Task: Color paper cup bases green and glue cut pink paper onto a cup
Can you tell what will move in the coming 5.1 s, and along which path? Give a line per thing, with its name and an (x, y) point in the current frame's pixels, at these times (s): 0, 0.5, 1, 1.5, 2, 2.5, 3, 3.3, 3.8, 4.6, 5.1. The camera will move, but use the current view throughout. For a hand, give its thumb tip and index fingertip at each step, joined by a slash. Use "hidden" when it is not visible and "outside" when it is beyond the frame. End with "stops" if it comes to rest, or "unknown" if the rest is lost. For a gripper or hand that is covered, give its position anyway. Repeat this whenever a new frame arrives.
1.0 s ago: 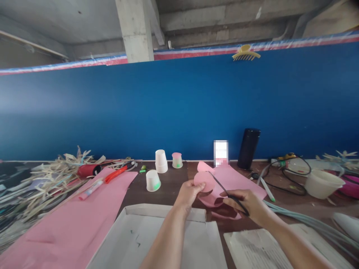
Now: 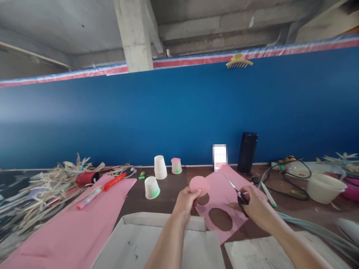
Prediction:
black-handled scissors: (238, 192) (229, 198) (228, 200) stops
pink paper circle: (199, 186) (203, 191) stops
left hand: (200, 189)/(199, 191) (207, 194)/(207, 196) (207, 196)/(205, 198) stops
right hand: (233, 201)/(239, 193) (227, 205)/(222, 198) (227, 207)/(222, 203) stops

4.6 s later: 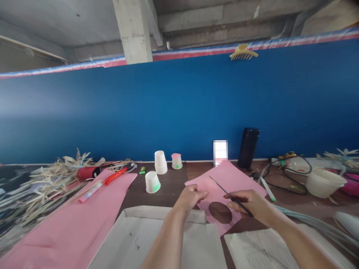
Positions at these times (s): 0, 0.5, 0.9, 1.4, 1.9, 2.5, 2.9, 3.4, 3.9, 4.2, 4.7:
black-handled scissors: (229, 195) (229, 195) (229, 195) (229, 195) (229, 195) (229, 195) (229, 195) (230, 194) (229, 195) (230, 192) (227, 185)
pink paper circle: (205, 187) (205, 186) (205, 187) (205, 186) (205, 186) (205, 187) (205, 187) (205, 186) (206, 186) (205, 186) (213, 189)
left hand: (209, 191)/(204, 195) (209, 192)/(205, 195) (209, 192)/(206, 194) (209, 192)/(206, 195) (209, 192)/(204, 195) (209, 192)/(204, 195) (209, 192)/(205, 195) (210, 192)/(205, 195) (209, 191)/(207, 192) (208, 189)/(208, 189) (214, 194)/(213, 193)
right hand: (228, 202)/(224, 198) (228, 202)/(224, 198) (228, 202)/(224, 198) (228, 202)/(224, 199) (228, 202)/(224, 198) (228, 202)/(224, 199) (228, 202)/(225, 199) (227, 200)/(225, 197) (226, 200)/(238, 201) (224, 197)/(231, 194) (219, 192)/(219, 186)

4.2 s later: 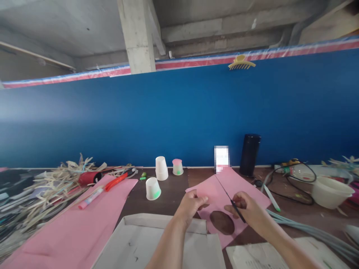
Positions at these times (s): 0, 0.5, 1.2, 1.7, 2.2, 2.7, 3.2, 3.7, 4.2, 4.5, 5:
black-handled scissors: (231, 200) (228, 193) (215, 215) (215, 215) (216, 212) stops
pink paper circle: (206, 194) (214, 197) (192, 180) (193, 181) (193, 182) (196, 184) stops
left hand: (209, 197)/(209, 197) (215, 202)/(214, 201) (193, 183)/(192, 184) (193, 184)/(192, 185) (191, 184)/(188, 188) (193, 186)/(191, 191) stops
right hand: (226, 206)/(233, 203) (220, 200)/(221, 194) (211, 217)/(214, 226) (211, 222)/(214, 229) (212, 215)/(218, 228) (212, 216)/(218, 224) (213, 218)/(220, 227) (213, 217)/(216, 225) stops

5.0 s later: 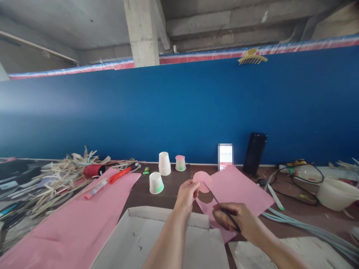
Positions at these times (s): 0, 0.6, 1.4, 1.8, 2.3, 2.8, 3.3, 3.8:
black-handled scissors: (219, 207) (219, 207) (219, 207) (219, 207) (219, 206) (234, 200) (231, 206) (230, 206)
right hand: (217, 210)/(220, 220) (216, 210)/(221, 221) (215, 211)/(217, 218) (216, 209)/(214, 215) (215, 210)/(215, 214) (233, 207)/(243, 211) (238, 212)/(238, 213) (236, 206)/(234, 200)

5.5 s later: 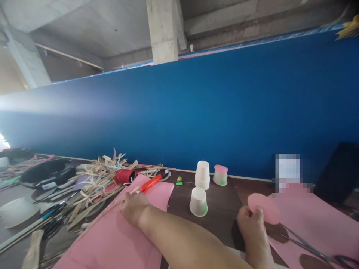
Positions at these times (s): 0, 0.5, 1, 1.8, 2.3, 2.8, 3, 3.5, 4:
pink paper circle: (264, 208) (263, 208) (268, 211) (277, 217) (282, 226) outside outside outside outside
pink and white glue stick: (134, 193) (138, 190) (297, 202) outside outside outside outside outside outside
left hand: (262, 211)/(260, 206) (258, 210)/(259, 205) (272, 212)/(271, 219) (275, 216)/(271, 221) (281, 227)/(276, 235) outside outside outside outside
right hand: (127, 212)/(125, 208) (138, 189)/(138, 186) (291, 197)/(277, 194) outside outside outside/(352, 257) outside/(356, 263) outside outside

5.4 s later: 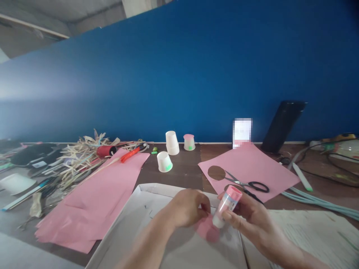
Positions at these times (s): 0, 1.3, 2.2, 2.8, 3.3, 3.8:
pink paper circle: (207, 227) (219, 184) stops
pink and white glue stick: (227, 206) (239, 176) (229, 177) (232, 176) (240, 175) (237, 176)
left hand: (205, 213)/(210, 216) (218, 178)/(220, 178) (216, 178)/(219, 179) (217, 178)/(222, 179) (212, 179)/(219, 179) (213, 179)/(220, 180)
right hand: (225, 210)/(223, 210) (234, 178)/(235, 178) (225, 177)/(226, 179) (226, 179)/(228, 180) (233, 176)/(235, 178) (235, 174)/(235, 176)

